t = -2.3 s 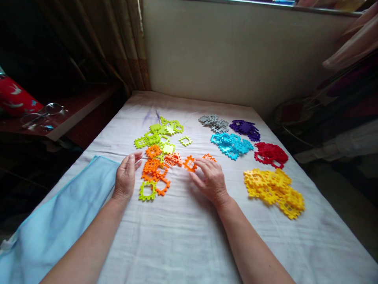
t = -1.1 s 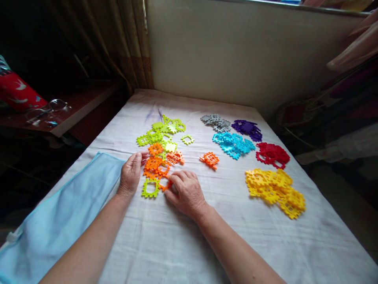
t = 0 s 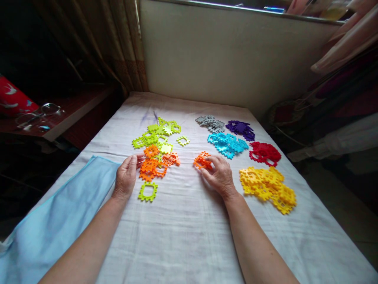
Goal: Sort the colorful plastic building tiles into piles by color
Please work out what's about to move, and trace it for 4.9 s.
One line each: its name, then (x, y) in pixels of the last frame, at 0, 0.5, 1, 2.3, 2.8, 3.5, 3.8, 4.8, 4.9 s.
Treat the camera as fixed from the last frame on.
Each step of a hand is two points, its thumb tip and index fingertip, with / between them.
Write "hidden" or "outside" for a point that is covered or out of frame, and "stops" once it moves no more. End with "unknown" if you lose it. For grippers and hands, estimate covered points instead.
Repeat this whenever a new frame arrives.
small orange lattice tile: (174, 159) (174, 159) (172, 159) (214, 166) (214, 166) hidden hidden hidden hidden
orange square frame tile: (160, 170) (160, 170) (160, 170) (160, 170) (170, 169) (209, 168) (209, 165) (210, 170) (210, 170)
orange square lattice tile: (149, 166) (149, 166) (149, 166) (149, 166) (149, 166) (151, 165) (153, 165) (200, 170) (200, 170)
left hand: (136, 156)/(142, 157) (136, 156)/(143, 157) (136, 156)/(144, 157) (141, 159)/(147, 157) (144, 160)/(147, 158) (152, 173)/(146, 159) (153, 173)/(149, 161) (192, 179)/(189, 167) (192, 179)/(190, 168)
right hand: (202, 167)/(204, 161) (196, 167)/(193, 167) (177, 162)/(176, 162) (174, 174)/(174, 167) (172, 176)/(174, 165) (204, 171)/(209, 166) (201, 172)/(199, 167) (225, 157)/(221, 154) (225, 157)/(220, 154)

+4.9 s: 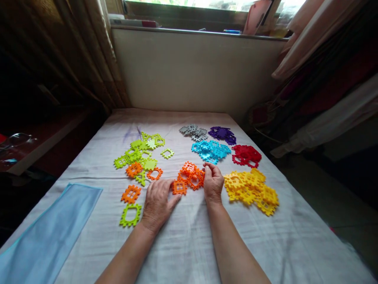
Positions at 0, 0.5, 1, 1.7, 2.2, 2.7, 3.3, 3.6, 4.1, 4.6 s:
orange pentagon lattice tile: (134, 170) (136, 170) (139, 169) (181, 187) (181, 187) hidden hidden hidden hidden hidden
orange pentagon frame tile: (154, 174) (154, 174) (154, 174) (156, 174) (158, 178) (181, 186) hidden hidden hidden hidden
orange square lattice tile: (131, 194) (131, 194) (131, 194) (131, 194) (131, 194) (131, 194) (133, 194) (135, 191) (184, 184) (185, 183)
left hand: (178, 194)/(175, 182) (140, 180)/(134, 170) (140, 177)/(134, 168) (162, 185)/(159, 175) (159, 186)/(160, 182) (182, 195)/(184, 190) (138, 191)/(132, 181) (140, 191)/(136, 181) (185, 191)/(185, 174) (184, 196)/(178, 174)
right hand: (207, 166)/(204, 164) (206, 167)/(203, 164) (206, 167)/(203, 164) (207, 166)/(204, 164) (210, 166)/(207, 164) (209, 166)/(206, 164) (209, 166)/(206, 164) (208, 166)/(205, 164) (208, 165)/(204, 164) (196, 167)/(195, 162)

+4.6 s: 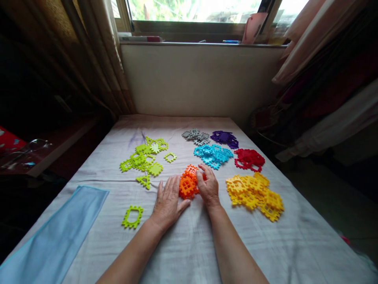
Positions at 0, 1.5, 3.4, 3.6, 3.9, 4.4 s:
pile of orange tiles: (190, 181) (192, 173) stops
pile of lime green tiles: (144, 157) (149, 156) (138, 177) (140, 184) (144, 193) (146, 201)
left hand: (186, 200)/(180, 177) (166, 147)/(161, 138) (149, 168)/(151, 162) unknown
right hand: (198, 171)/(197, 166) (215, 167)/(207, 165) (212, 167)/(205, 165) (213, 167)/(206, 166) (213, 168)/(206, 167) (201, 189)/(197, 186)

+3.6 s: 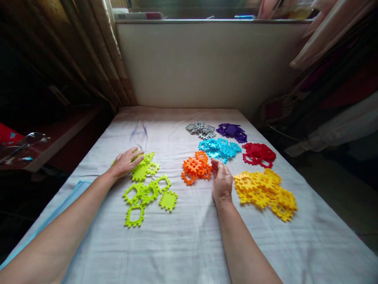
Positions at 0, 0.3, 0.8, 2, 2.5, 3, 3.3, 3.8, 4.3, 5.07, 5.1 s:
pile of orange tiles: (197, 168) (197, 168) (197, 168) (197, 168) (191, 163) (181, 150) stops
pile of lime green tiles: (143, 179) (147, 189) (149, 197) (143, 203) stops
solid lime square tile: (168, 200) (168, 200) (168, 200) (207, 201) (202, 203) (202, 203) (202, 203) (204, 203) (202, 177) stops
lime square frame tile: (163, 184) (163, 184) (163, 184) (163, 184) (163, 184) (163, 184) (163, 184) (163, 184) (163, 184) (185, 193) (187, 190)
right hand: (220, 162)/(212, 161) (220, 164)/(212, 162) (208, 186)/(203, 183) (201, 198)/(210, 183) (183, 169)/(191, 155) (177, 153)/(180, 143) (181, 149)/(183, 138) (200, 201)/(199, 188) (197, 176)/(197, 170) (186, 195)/(189, 187) (188, 192)/(191, 185)

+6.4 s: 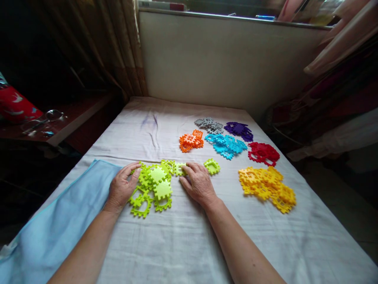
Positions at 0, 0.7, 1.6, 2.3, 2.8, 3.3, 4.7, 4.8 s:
lime square lattice tile: (181, 169) (208, 164) (211, 168) hidden hidden hidden hidden hidden
solid lime square tile: (163, 189) (163, 189) (174, 195) (212, 171) (220, 172) (221, 175) hidden hidden
lime square frame tile: (163, 203) (163, 203) (163, 203) (163, 203) (163, 203) (175, 209) (205, 177) (205, 177)
left hand: (138, 171)/(141, 166) (150, 180)/(150, 167) (146, 173)/(150, 166) (132, 166)/(136, 162) (134, 167)/(137, 163) (134, 167)/(138, 163) stops
right hand: (180, 178)/(180, 169) (207, 168)/(211, 163) (169, 203)/(177, 188) (209, 177)/(217, 169) (216, 174)/(225, 168) (179, 208)/(181, 196) (206, 180)/(210, 171) (201, 182)/(201, 174)

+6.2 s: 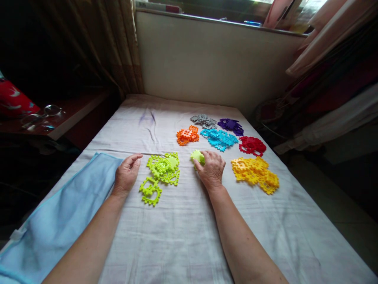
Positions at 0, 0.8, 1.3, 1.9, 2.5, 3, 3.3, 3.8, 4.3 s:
solid lime pentagon tile: (197, 158) (215, 163) (215, 163) hidden hidden hidden hidden hidden hidden
small lime triangle tile: (149, 189) (159, 180) (157, 179) (211, 161) hidden hidden hidden hidden hidden
lime square frame tile: (151, 196) (151, 196) (151, 196) (151, 196) (151, 196) (151, 196) (146, 186) (211, 156) (211, 157)
right hand: (196, 159)/(199, 153) (158, 189)/(160, 179) (156, 192)/(156, 189) (209, 156)/(206, 158) (217, 157)/(214, 156) (159, 186)/(157, 173) (150, 190)/(146, 178) (204, 155)/(209, 148) (204, 155)/(206, 150)

